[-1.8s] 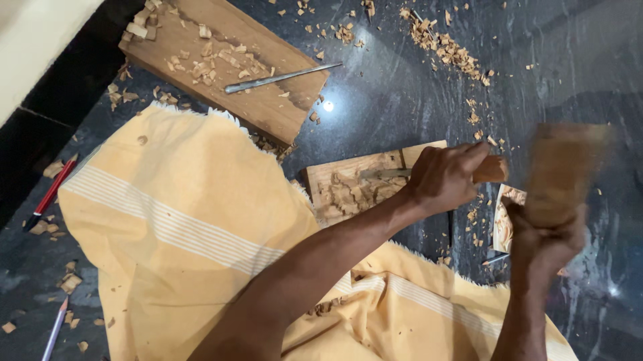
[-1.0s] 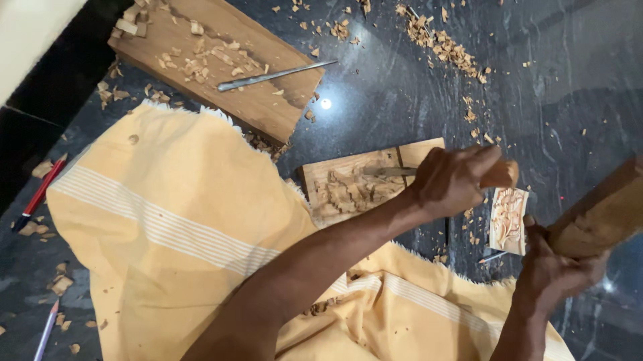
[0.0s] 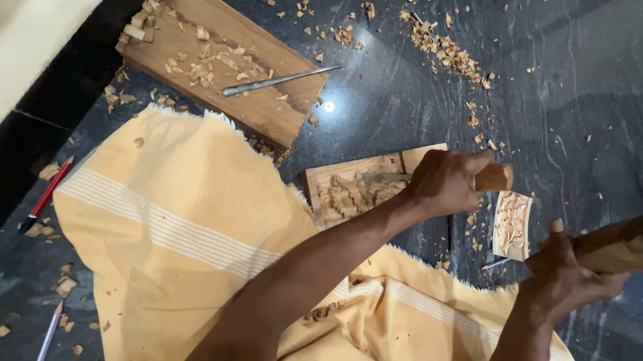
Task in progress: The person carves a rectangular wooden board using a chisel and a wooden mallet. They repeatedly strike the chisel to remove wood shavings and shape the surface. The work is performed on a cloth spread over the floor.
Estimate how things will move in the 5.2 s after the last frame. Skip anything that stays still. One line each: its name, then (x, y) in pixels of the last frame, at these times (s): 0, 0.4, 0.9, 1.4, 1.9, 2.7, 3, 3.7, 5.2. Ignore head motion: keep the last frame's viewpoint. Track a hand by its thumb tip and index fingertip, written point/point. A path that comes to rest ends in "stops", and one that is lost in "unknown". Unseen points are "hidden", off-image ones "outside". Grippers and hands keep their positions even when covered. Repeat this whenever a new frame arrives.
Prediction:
wooden-handled chisel: (438, 178) (437, 174) (432, 168) (429, 167) (420, 167) (429, 189) (420, 182) (424, 180) (416, 174)
wooden block mallet: (598, 251) (579, 208) (574, 179) (544, 173) (526, 178) (575, 240) (572, 244) (593, 259) (558, 198)
left hand: (474, 191)/(483, 171) (474, 184)/(481, 166) (467, 174)/(478, 154) (468, 172)/(476, 151) (464, 166)/(469, 148) (489, 208)/(473, 194) (472, 198)/(469, 175) (464, 191)/(466, 173) (464, 179)/(473, 162)
right hand: (554, 228)/(574, 238) (510, 204)/(534, 199) (508, 188)/(535, 189) (513, 182)/(549, 170) (515, 185)/(545, 185) (499, 240)/(533, 247) (499, 238)/(521, 249) (517, 248)/(539, 256) (516, 212)/(529, 214)

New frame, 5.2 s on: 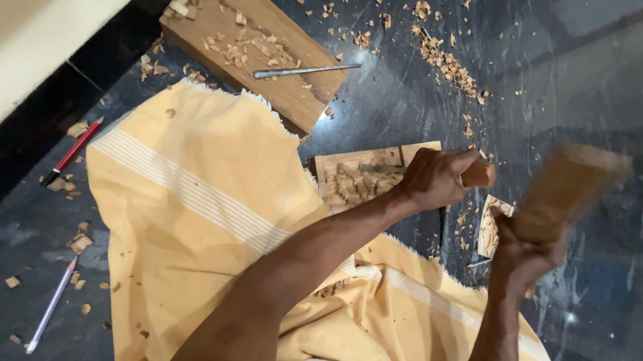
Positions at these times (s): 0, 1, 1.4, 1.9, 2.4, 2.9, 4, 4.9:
wooden-handled chisel: (427, 171) (438, 193) (428, 177) (425, 175) (444, 194) (442, 179) (478, 218) (445, 129)
wooden block mallet: (558, 199) (554, 242) (564, 244) (508, 204) (525, 250) (522, 245) (532, 261) (525, 263)
left hand: (471, 179)/(482, 163) (503, 212)/(485, 210) (466, 193)/(472, 169) (461, 186)/(467, 168) (492, 209)/(489, 203) (479, 188)/(485, 172) (544, 259)/(542, 229) (493, 112)/(492, 96)
right hand: (520, 209)/(531, 212) (486, 239)/(507, 248) (498, 235)/(530, 240) (507, 222)/(518, 217) (489, 243)/(486, 252) (488, 243)/(486, 251) (491, 266)/(496, 265) (496, 265)/(496, 269)

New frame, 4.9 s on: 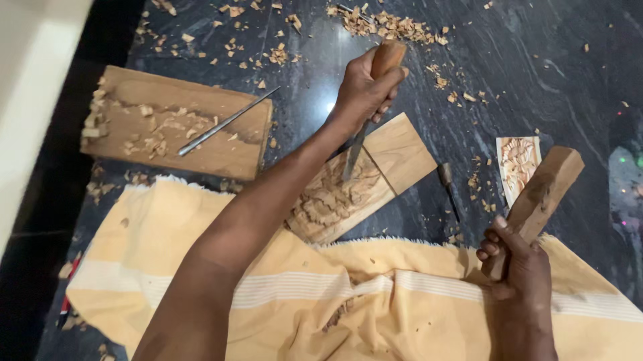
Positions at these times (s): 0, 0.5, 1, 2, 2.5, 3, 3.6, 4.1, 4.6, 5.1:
wooden-handled chisel: (370, 108) (381, 127) (388, 129) (390, 132) (386, 132) (386, 133) (359, 107) (355, 115) (363, 121) (361, 122)
wooden block mallet: (532, 209) (525, 207) (541, 182) (511, 83) (499, 77) (498, 76) (520, 173) (519, 166) (516, 77) (437, 60)
left hand: (406, 69)/(404, 48) (432, 92)/(427, 101) (433, 112)/(429, 81) (425, 122)/(425, 98) (421, 119)/(419, 99) (420, 122)/(421, 99) (392, 57)/(390, 58) (390, 71)/(386, 70) (393, 91)/(382, 78) (390, 92)/(378, 82)
right hand: (499, 223)/(503, 225) (489, 221)/(496, 226) (491, 207)/(508, 209) (467, 131)/(485, 110) (456, 123)/(476, 103) (457, 121)/(489, 91) (472, 201)/(501, 192) (471, 195)/(496, 187) (470, 92)/(502, 74) (435, 89)/(453, 60)

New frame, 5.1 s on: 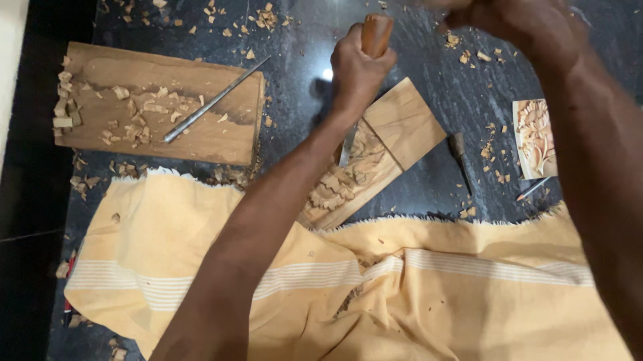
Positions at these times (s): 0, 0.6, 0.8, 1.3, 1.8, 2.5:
wooden-handled chisel: (361, 86) (365, 83) (362, 88) (345, 80) (372, 87) (383, 91)
wooden block mallet: (447, 4) (469, 6) (478, 7) (543, 48) (537, 13) (512, 17)
left hand: (392, 48)/(378, 37) (396, 50)/(381, 37) (398, 45)/(389, 31) (370, 35)/(360, 35) (412, 53)/(402, 29) (425, 64)/(417, 44)
right hand: (446, 40)/(468, 1) (445, 33)/outside (483, 15)/outside (490, 99)/(536, 56) (485, 23)/outside (501, 3)/outside

